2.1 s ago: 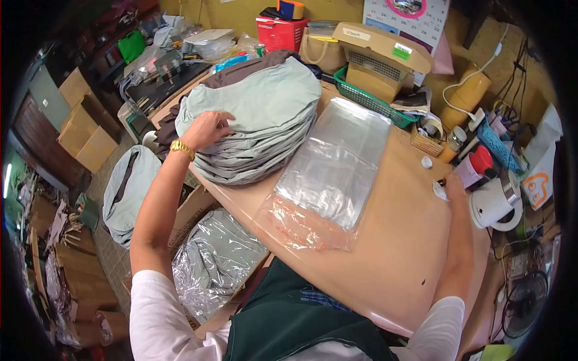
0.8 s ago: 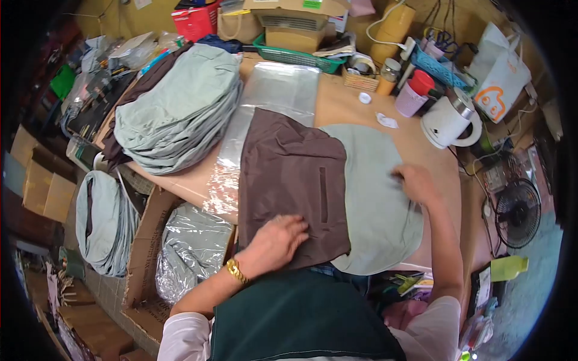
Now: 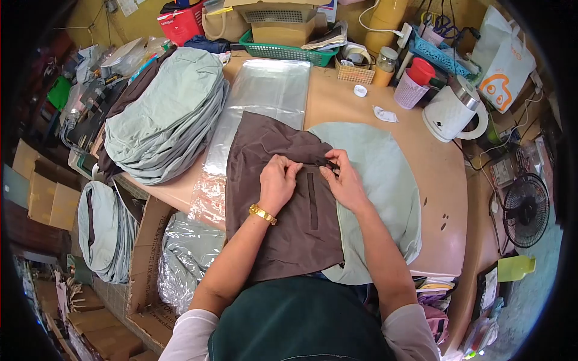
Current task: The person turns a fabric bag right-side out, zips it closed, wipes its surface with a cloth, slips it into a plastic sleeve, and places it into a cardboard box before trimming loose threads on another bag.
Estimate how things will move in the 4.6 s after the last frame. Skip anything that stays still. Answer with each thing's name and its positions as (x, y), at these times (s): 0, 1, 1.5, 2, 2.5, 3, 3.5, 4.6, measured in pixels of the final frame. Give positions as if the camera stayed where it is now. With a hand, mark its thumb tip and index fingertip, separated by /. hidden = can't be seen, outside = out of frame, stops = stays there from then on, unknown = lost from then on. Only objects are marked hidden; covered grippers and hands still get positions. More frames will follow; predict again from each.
pale green fabric bag with brown lining: (327, 199) (324, 197) (324, 198) (334, 196) (345, 193) (358, 195) (352, 198) (325, 216)
black thread snips: (329, 164) (327, 164) (318, 174) (328, 163) (289, 198) (292, 188) (400, 202) (293, 146)
left hand: (298, 166)/(291, 170) (300, 173)/(297, 166) (297, 170)/(292, 168) (242, 165)/(243, 177) (259, 250)/(262, 250) (263, 253)/(263, 266) (243, 251)/(239, 263) (260, 174)/(240, 141)
right hand: (323, 168)/(330, 155) (321, 170)/(328, 159) (317, 179)/(323, 169) (323, 167)/(331, 157) (281, 207)/(291, 188) (300, 191)/(306, 184) (390, 204)/(391, 201) (277, 154)/(284, 151)

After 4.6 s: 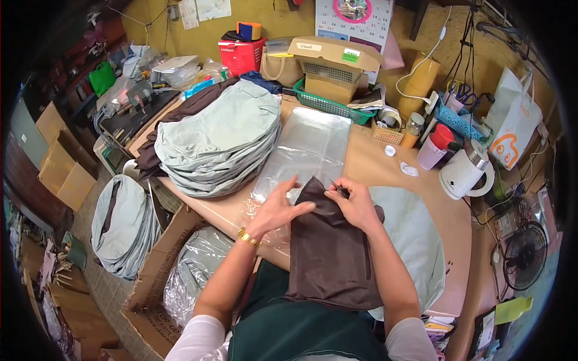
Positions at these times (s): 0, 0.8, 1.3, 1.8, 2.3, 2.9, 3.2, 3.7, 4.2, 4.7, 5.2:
pale green fabric bag with brown lining: (357, 248) (362, 257) (362, 262) (362, 266) (363, 266) (367, 267) (366, 265) (367, 256) (372, 251) (379, 257) (383, 243)
black thread snips: (340, 190) (358, 216) (360, 211) (343, 207) (349, 206) (340, 208) (335, 208) (385, 197) (396, 208) (396, 220) (405, 179)
left hand: (311, 208)/(295, 178) (335, 197)/(337, 199) (317, 193)/(323, 203) (324, 193)/(323, 201) (322, 195)/(322, 202) (324, 193)/(323, 204) (319, 192)/(321, 203) (286, 195)/(294, 203) (226, 178)/(232, 191) (338, 202)/(343, 183) (272, 236)/(272, 223)
right hand: (328, 194)/(333, 192) (345, 218)/(351, 214) (353, 216)/(362, 203) (347, 217)/(358, 214) (350, 215)/(362, 216) (341, 215)/(353, 219) (339, 214)/(351, 218) (377, 197)/(392, 193) (391, 208)/(399, 206) (383, 224)/(390, 219) (390, 182)/(396, 175)

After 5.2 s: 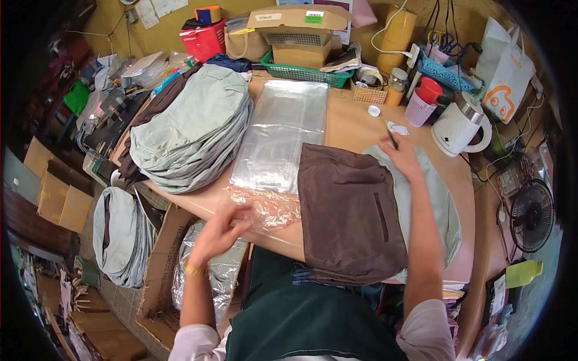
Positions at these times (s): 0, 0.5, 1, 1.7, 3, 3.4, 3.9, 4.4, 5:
pale green fabric bag with brown lining: (377, 212) (370, 204) (368, 199) (386, 196) (396, 199) (379, 200) (379, 202) (387, 201) (393, 187)
black thread snips: (393, 140) (382, 126) (392, 133) (404, 143) (379, 171) (347, 202) (306, 233) (344, 225) (368, 104)
left hand: (251, 223)/(250, 209) (301, 194)/(298, 204) (281, 175)/(251, 145) (333, 189)/(311, 171) (307, 245)/(313, 249) (293, 231)/(300, 239) (292, 234)/(300, 239) (252, 242)/(260, 249) (306, 243)/(313, 246)
right hand: (376, 145)/(382, 136) (371, 124)/(373, 123) (379, 127)/(376, 128) (396, 139)/(398, 136) (382, 172)/(382, 155) (336, 214)/(341, 193) (316, 240)/(313, 229) (344, 230)/(346, 218) (365, 108)/(370, 100)

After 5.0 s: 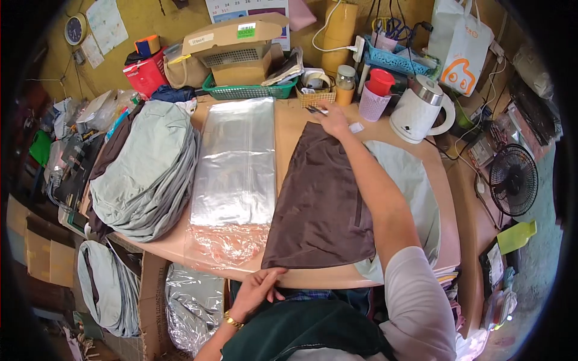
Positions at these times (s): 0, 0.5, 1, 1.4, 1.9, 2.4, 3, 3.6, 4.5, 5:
pale green fabric bag with brown lining: (352, 203) (358, 213) (183, 82) (255, 219) (267, 222) (280, 226) (260, 243) (271, 242) (279, 244) (286, 249)
black thread snips: (317, 110) (308, 123) stops
left hand: (275, 273)/(285, 272) (275, 257)/(285, 253) (46, 209)/(58, 142) (269, 286)/(279, 276) (300, 257)/(306, 253) (316, 261)/(324, 244) (288, 259)/(295, 244) (294, 259)/(280, 248) (286, 262)/(281, 243) (280, 245)/(279, 242)
right hand: (314, 116)/(318, 106) (318, 143)/(316, 139) unknown

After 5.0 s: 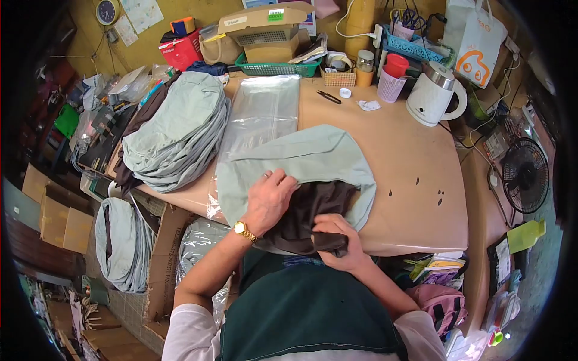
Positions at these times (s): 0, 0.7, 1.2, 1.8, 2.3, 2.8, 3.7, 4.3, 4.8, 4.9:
pale green fabric bag with brown lining: (296, 180) (293, 112) (296, 179) (343, 200) (356, 233) (357, 245) (307, 203) (305, 170) stops
left hand: (293, 189)/(292, 186) (282, 169)/(276, 159) (272, 209)/(267, 190) (289, 222)/(294, 218) (287, 211)/(280, 196) (264, 267)/(288, 270) (229, 203)/(233, 189) (292, 223)/(297, 197) (311, 196)/(307, 182) (312, 197)/(308, 186)
right hand: (318, 244)/(317, 229) (334, 131)/(343, 110) (323, 211)/(329, 203) (389, 184)/(391, 183) (436, 244)/(434, 242) (441, 212)/(439, 211) (357, 209)/(355, 170) (319, 234)/(323, 205) (310, 234)/(317, 202) (309, 235)/(317, 203)

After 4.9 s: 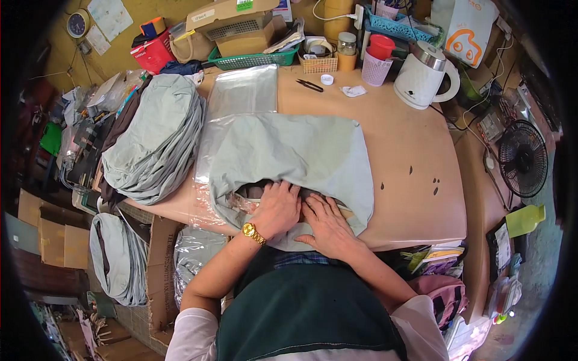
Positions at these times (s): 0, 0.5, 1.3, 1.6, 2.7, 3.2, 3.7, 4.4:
pale green fabric bag with brown lining: (291, 169) (298, 164) (321, 157) (330, 154) (313, 177) (311, 173) (306, 166) (322, 157)
left hand: (297, 199)/(293, 187) (319, 154)/(316, 142) (272, 216)/(268, 210) (293, 220)/(286, 221) (240, 224)/(231, 216) (240, 150)/(236, 150) (223, 138)/(223, 149) (280, 211)/(262, 166)
right hand: (298, 239)/(304, 204) (298, 241)/(305, 199) (348, 173)/(348, 170) (298, 221)/(303, 213) (405, 188)/(410, 188) (357, 123)/(355, 120) (371, 108)/(369, 115) (354, 175)/(355, 150)

